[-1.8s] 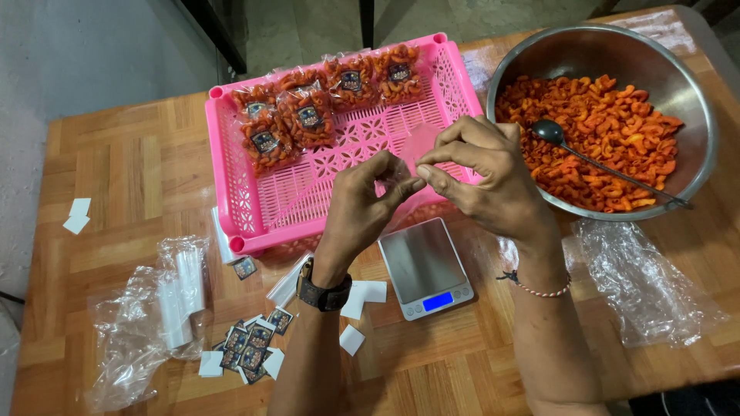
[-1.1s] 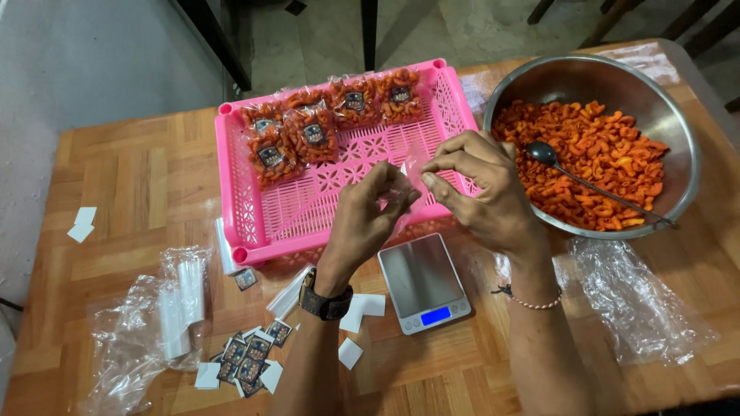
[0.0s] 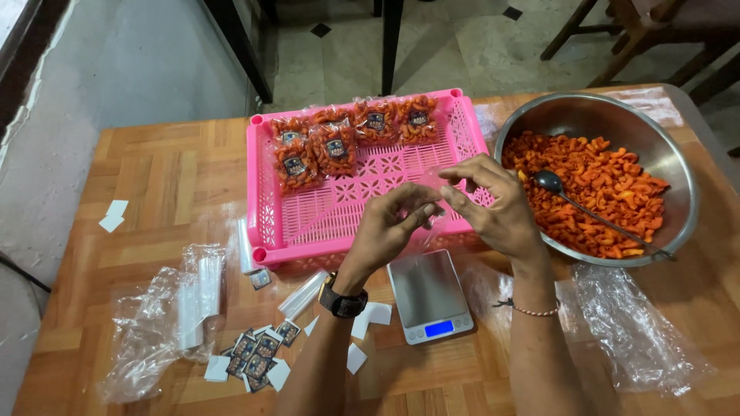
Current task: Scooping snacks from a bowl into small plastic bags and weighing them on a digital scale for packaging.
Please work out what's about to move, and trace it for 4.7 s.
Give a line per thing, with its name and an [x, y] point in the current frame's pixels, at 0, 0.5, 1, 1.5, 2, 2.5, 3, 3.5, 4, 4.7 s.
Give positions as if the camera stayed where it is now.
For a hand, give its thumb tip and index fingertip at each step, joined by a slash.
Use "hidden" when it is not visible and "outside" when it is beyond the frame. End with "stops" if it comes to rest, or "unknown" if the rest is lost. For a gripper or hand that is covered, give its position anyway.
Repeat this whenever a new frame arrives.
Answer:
small clear plastic bag: [427, 199] [436, 200] [440, 196] [440, 197] [435, 192] [434, 187] [432, 182] [435, 185] [426, 196] [431, 194]
left hand: [435, 212]/[442, 199] [437, 216]/[443, 206] [438, 211]/[447, 196] [438, 198]/[447, 177] [436, 196]/[445, 176] [434, 191]/[441, 171] [431, 181]/[436, 171] [435, 195]/[431, 189] [446, 213]/[439, 201] [441, 201]/[443, 183]
right hand: [438, 194]/[440, 176] [454, 193]/[454, 171] [464, 191]/[470, 155] [475, 171]/[488, 131] [455, 170]/[458, 144] [456, 173]/[469, 133] [455, 178]/[472, 133] [462, 177]/[462, 152] [439, 189]/[440, 161] [446, 180]/[447, 178]

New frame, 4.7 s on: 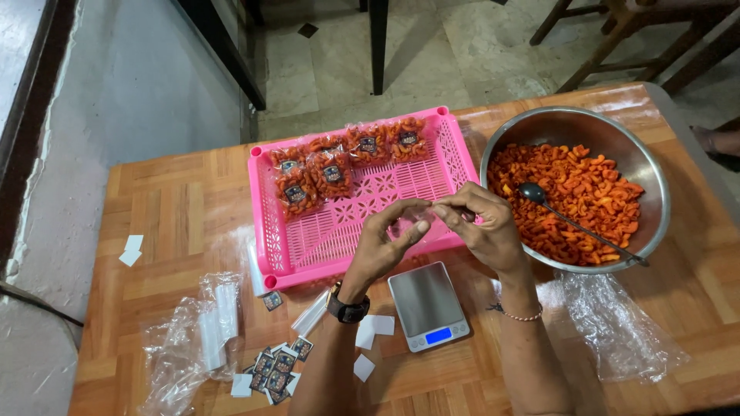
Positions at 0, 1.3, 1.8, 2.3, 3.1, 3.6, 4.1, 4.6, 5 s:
small clear plastic bag: [421, 220] [416, 229] [414, 232] [417, 231] [418, 230] [410, 223] [409, 227] [411, 233] [413, 255]
left hand: [431, 225]/[432, 208] [426, 221]/[413, 221] [423, 216]/[420, 221] [417, 208]/[425, 213] [419, 211]/[422, 200] [418, 212]/[419, 208] [419, 213]/[411, 210] [422, 218]/[408, 216] [423, 222]/[421, 207]
right hand: [433, 209]/[434, 207] [433, 215]/[429, 203] [430, 212]/[431, 203] [431, 206]/[427, 197] [435, 205]/[432, 191] [421, 216]/[417, 198] [422, 215]/[421, 212] [425, 221]/[423, 221] [427, 216]/[427, 217]

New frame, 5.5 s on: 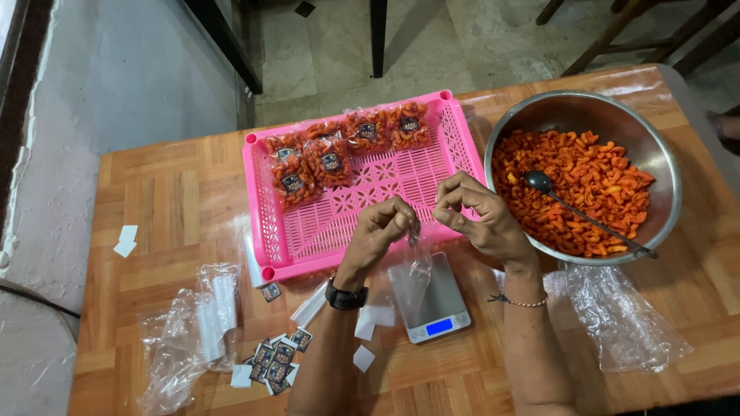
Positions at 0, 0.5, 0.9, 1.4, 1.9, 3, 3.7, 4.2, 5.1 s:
small clear plastic bag: [414, 268] [415, 264] [412, 265] [433, 266] [430, 260] [416, 224] [374, 185] [407, 210] [436, 231]
left hand: [407, 213]/[418, 225] [408, 209]/[411, 215] [410, 209]/[411, 215] [405, 217]/[418, 222] [414, 217]/[416, 214] [415, 208]/[415, 188] [335, 182]/[344, 171] [394, 202]/[358, 154] [437, 225]/[436, 219]
right hand: [432, 214]/[434, 218] [419, 229]/[421, 226] [414, 230]/[417, 229] [426, 223]/[431, 227] [428, 217]/[432, 223] [434, 204]/[441, 204] [415, 239]/[413, 230] [445, 227]/[449, 225] [454, 202]/[453, 197]

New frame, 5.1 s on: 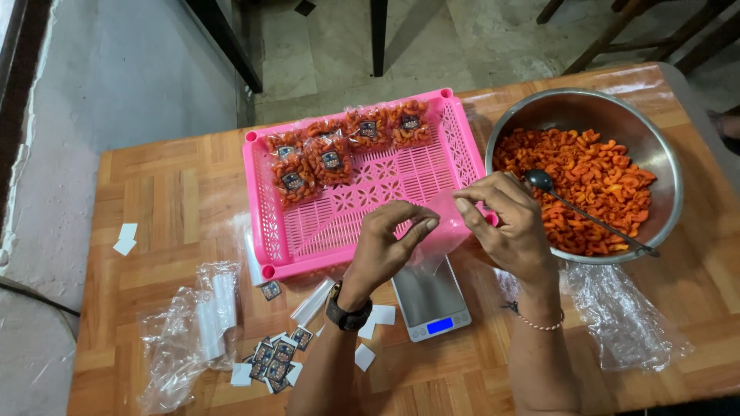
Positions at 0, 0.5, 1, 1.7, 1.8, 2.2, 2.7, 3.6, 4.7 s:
left hand: [439, 222]/[438, 216] [431, 211]/[423, 210] [435, 215]/[424, 213] [439, 223]/[422, 218] [439, 224]/[423, 218] [440, 225]/[424, 220] [439, 219]/[436, 206] [427, 208]/[419, 206] [439, 219]/[444, 206]
right hand: [456, 200]/[454, 194] [464, 200]/[464, 179] [452, 203]/[455, 196] [444, 211]/[443, 191] [444, 213]/[442, 198] [441, 210]/[444, 205] [448, 201]/[449, 201] [449, 213]/[452, 202] [442, 211]/[450, 210]

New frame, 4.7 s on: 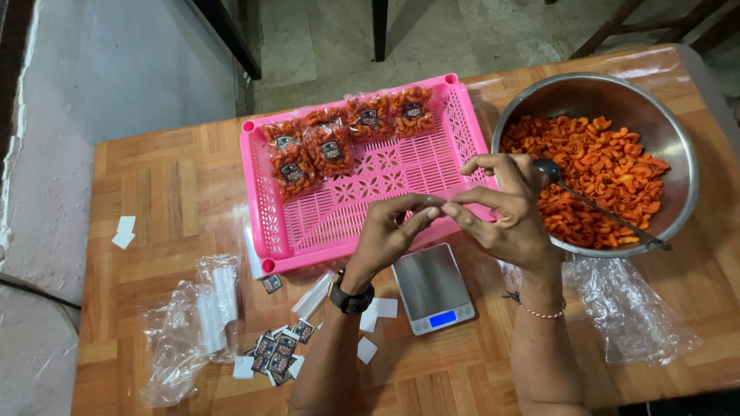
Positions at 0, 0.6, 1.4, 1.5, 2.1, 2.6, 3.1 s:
small clear plastic bag: [437, 217] [453, 212] [455, 209] [454, 209] [455, 202] [447, 191] [443, 184]
left hand: [442, 212]/[447, 199] [446, 233]/[444, 224] [447, 237]/[447, 215] [448, 241]/[448, 220] [444, 229]/[439, 217] [435, 218]/[438, 197] [431, 216]/[434, 194]
right hand: [446, 204]/[454, 203] [454, 208]/[466, 213] [445, 213]/[450, 211] [448, 210]/[454, 208] [469, 207]/[472, 181] [566, 208]/[579, 193] [591, 226]/[596, 213]

